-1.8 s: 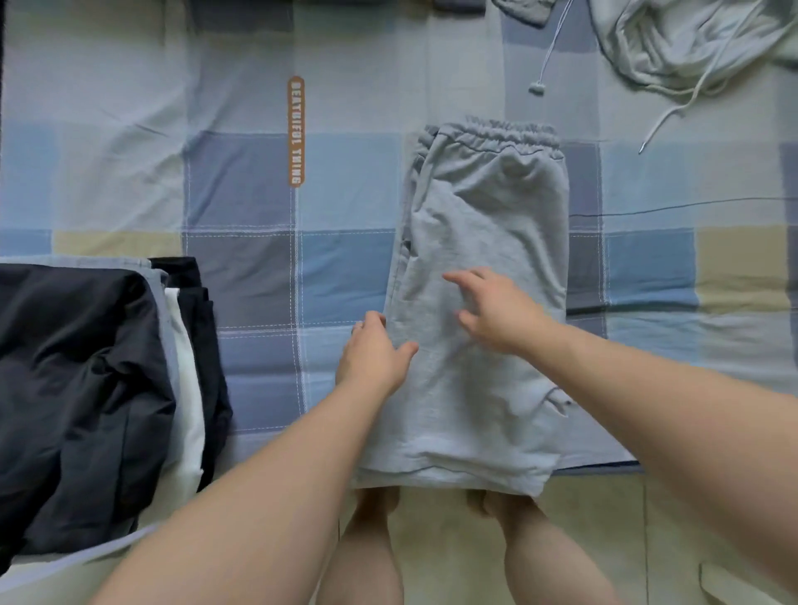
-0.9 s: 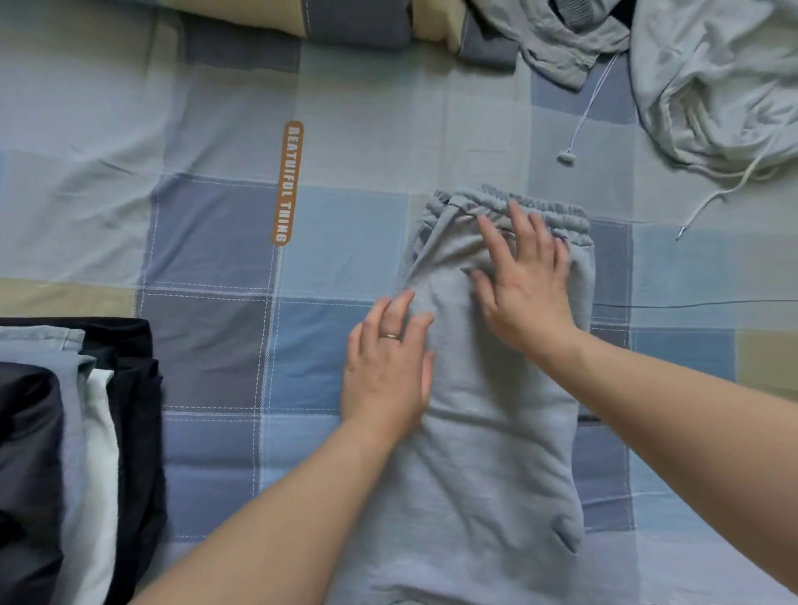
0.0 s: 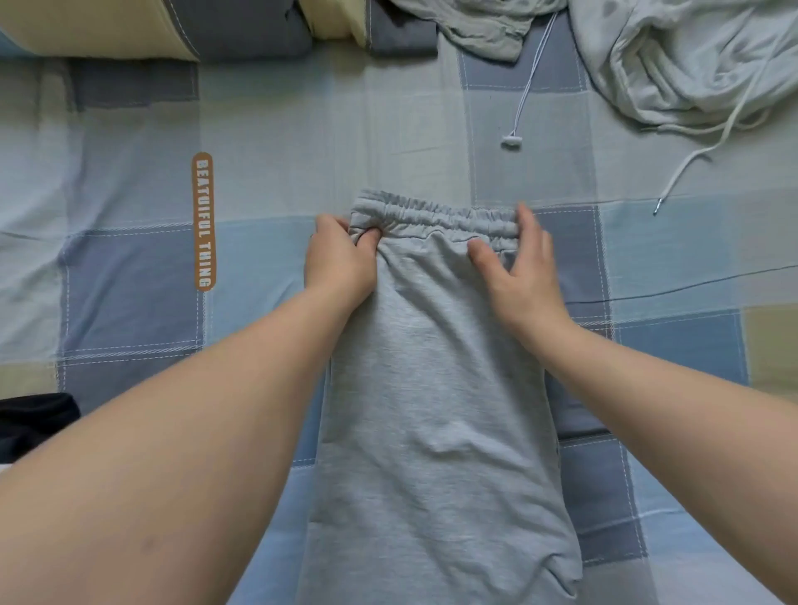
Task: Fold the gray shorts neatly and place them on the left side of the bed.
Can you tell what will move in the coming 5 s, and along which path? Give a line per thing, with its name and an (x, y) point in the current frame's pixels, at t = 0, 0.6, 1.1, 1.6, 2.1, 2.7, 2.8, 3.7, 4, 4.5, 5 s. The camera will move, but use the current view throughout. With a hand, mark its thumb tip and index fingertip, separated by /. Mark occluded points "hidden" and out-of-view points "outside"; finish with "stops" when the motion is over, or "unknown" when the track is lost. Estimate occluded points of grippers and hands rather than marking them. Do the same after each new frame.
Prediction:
gray shorts: (439, 405) (441, 382) (436, 493) (433, 450) (437, 445) outside outside outside outside stops
left hand: (373, 225)/(347, 228) (358, 142)/(348, 153) (296, 455)/(333, 419) (337, 554)/(346, 530) (368, 458)/(325, 452) outside outside outside outside outside unknown
right hand: (470, 241)/(514, 208) (521, 157)/(525, 157) (588, 433)/(568, 413) (511, 587)/(494, 561) (503, 457)/(531, 440) outside unknown

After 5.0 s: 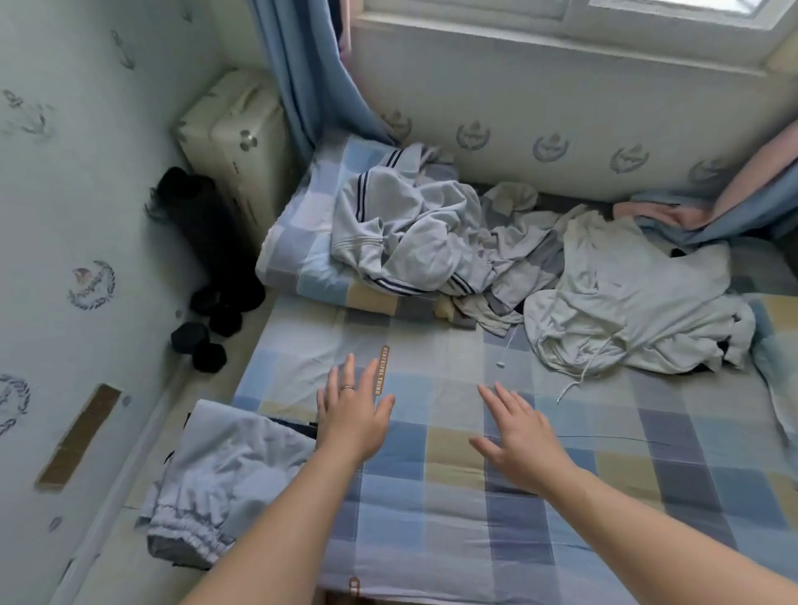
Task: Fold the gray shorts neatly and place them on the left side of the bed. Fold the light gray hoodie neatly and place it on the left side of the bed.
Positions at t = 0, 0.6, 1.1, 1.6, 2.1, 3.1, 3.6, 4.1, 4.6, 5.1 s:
light gray zip hoodie with blue letters: (617, 299) (617, 299) (617, 299) (602, 312) (604, 303) (602, 346) (605, 340) (616, 397) (610, 419) (604, 414)
left hand: (388, 392)/(371, 357) (652, 354)/(631, 317) (575, 344)/(568, 324) (547, 365)/(550, 337) (543, 354)/(544, 355) (592, 375)/(581, 358) (570, 406)/(569, 410) (565, 516)/(558, 519) (564, 511)/(548, 502) (568, 430)/(559, 434)
right hand: (470, 431)/(482, 379) (739, 413)/(751, 368) (636, 387)/(653, 365) (558, 376)/(569, 350) (582, 369)/(574, 359) (607, 392)/(635, 389) (626, 408)/(626, 410) (630, 524)/(632, 530) (631, 514)/(634, 508) (580, 426)/(602, 424)

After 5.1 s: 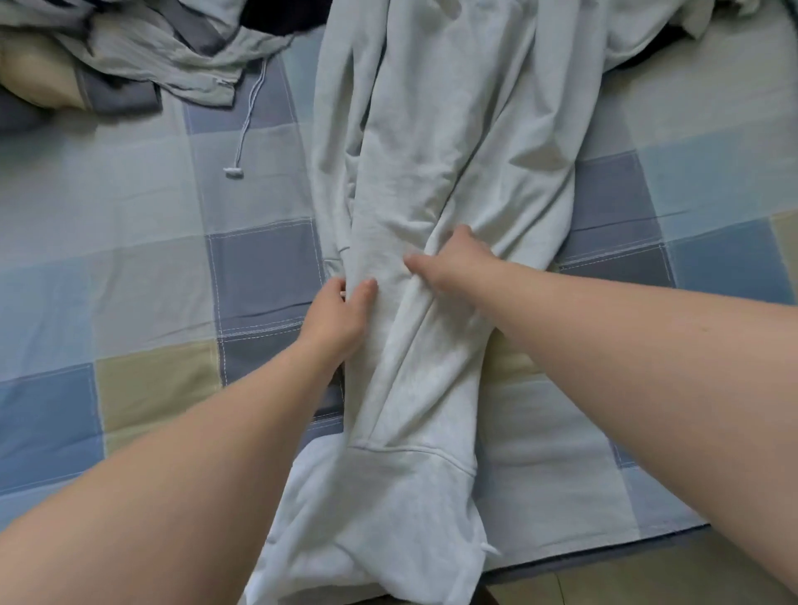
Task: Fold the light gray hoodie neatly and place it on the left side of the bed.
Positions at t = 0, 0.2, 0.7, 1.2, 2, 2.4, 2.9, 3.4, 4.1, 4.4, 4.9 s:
light gray zip hoodie with blue letters: (430, 218) (435, 227) (477, 274) (459, 275) hidden hidden hidden hidden hidden hidden hidden
left hand: (370, 278)/(364, 286) (380, 288)/(380, 312) (451, 383)/(425, 398) (403, 268)/(403, 274) outside unknown
right hand: (405, 254)/(463, 232) (445, 269)/(456, 260) (581, 382)/(602, 380) (445, 189)/(476, 189) unknown

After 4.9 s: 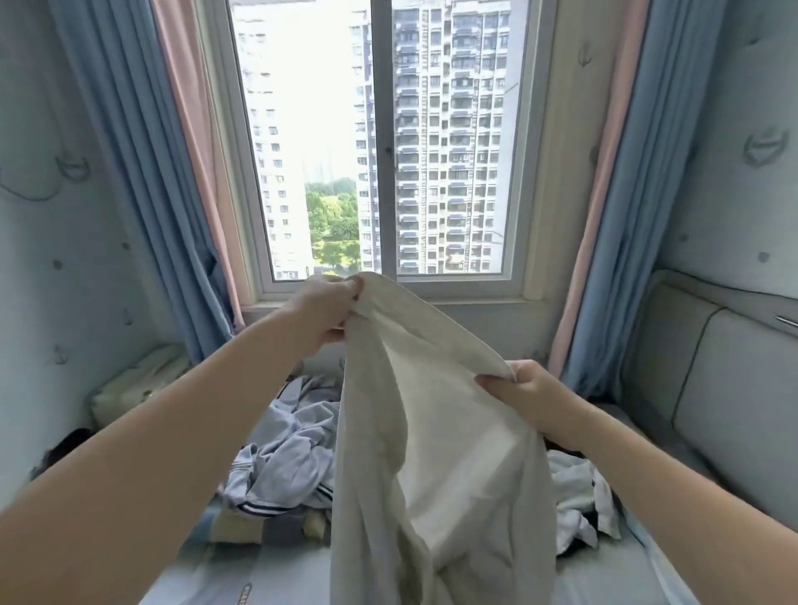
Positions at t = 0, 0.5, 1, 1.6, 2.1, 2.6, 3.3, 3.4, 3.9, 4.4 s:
light gray zip hoodie with blue letters: (436, 468) (468, 507) (449, 511) (497, 578) outside outside outside outside outside outside
left hand: (373, 280)/(375, 292) (459, 374)/(458, 391) (397, 295)/(402, 319) (481, 468)/(449, 402) (450, 417)/(467, 429) (496, 540)/(483, 504) (456, 484)/(468, 502) (458, 474)/(470, 491) (491, 594)/(489, 583) (487, 599)/outside
right hand: (472, 379)/(482, 400) (462, 398)/(464, 394) (518, 487)/(524, 495) (486, 407)/(468, 419) (503, 523)/(502, 517) (523, 493)/(499, 494) (469, 593)/(470, 542) (464, 584)/(463, 553) (527, 478)/(512, 495) (534, 473)/(524, 496)

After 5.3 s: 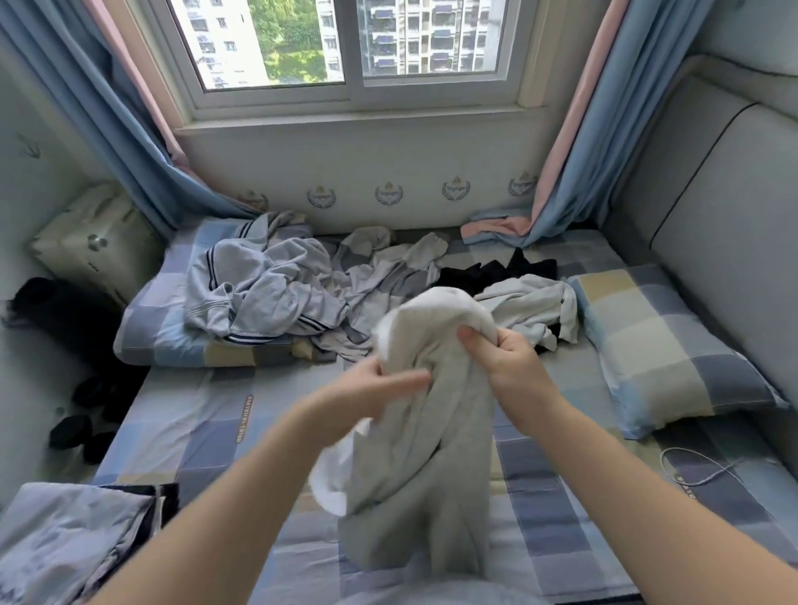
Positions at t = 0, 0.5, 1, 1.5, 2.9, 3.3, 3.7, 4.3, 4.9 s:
light gray zip hoodie with blue letters: (421, 437) (434, 409) (423, 413) (467, 426) (473, 427) (415, 419) (424, 415) (457, 382) (404, 368)
left hand: (433, 376)/(428, 372) (393, 277)/(413, 282) (397, 312)/(381, 290) (422, 352)/(410, 382) (457, 373)/(451, 386) (411, 285)/(419, 300) (436, 353)/(399, 304) (385, 256)/(390, 256) (359, 194)/(358, 194)
right hand: (459, 325)/(449, 344) (453, 373)/(470, 339) (459, 348)/(456, 365) (507, 314)/(492, 322) (488, 277)/(469, 286) (431, 398)/(437, 378) (481, 311)/(474, 312) (536, 309)/(538, 293) (430, 269)/(433, 290)

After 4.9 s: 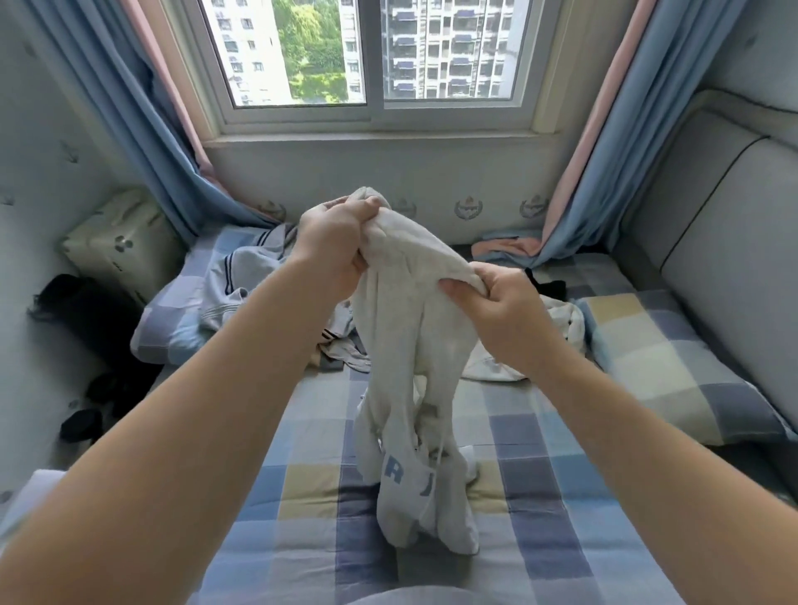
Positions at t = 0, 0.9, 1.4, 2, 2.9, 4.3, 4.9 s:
light gray zip hoodie with blue letters: (414, 368) (371, 442) (193, 451) (304, 473) (402, 380) (412, 450) (406, 464)
left hand: (381, 205)/(380, 205) (282, 304)/(288, 301) outside outside (388, 315)/(371, 302) (378, 521)/(372, 519) (340, 554)/(340, 523)
right hand: (444, 276)/(445, 296) (546, 316)/(544, 320) outside outside (436, 326)/(457, 312) (456, 519)/(454, 511) (451, 558)/(450, 524)

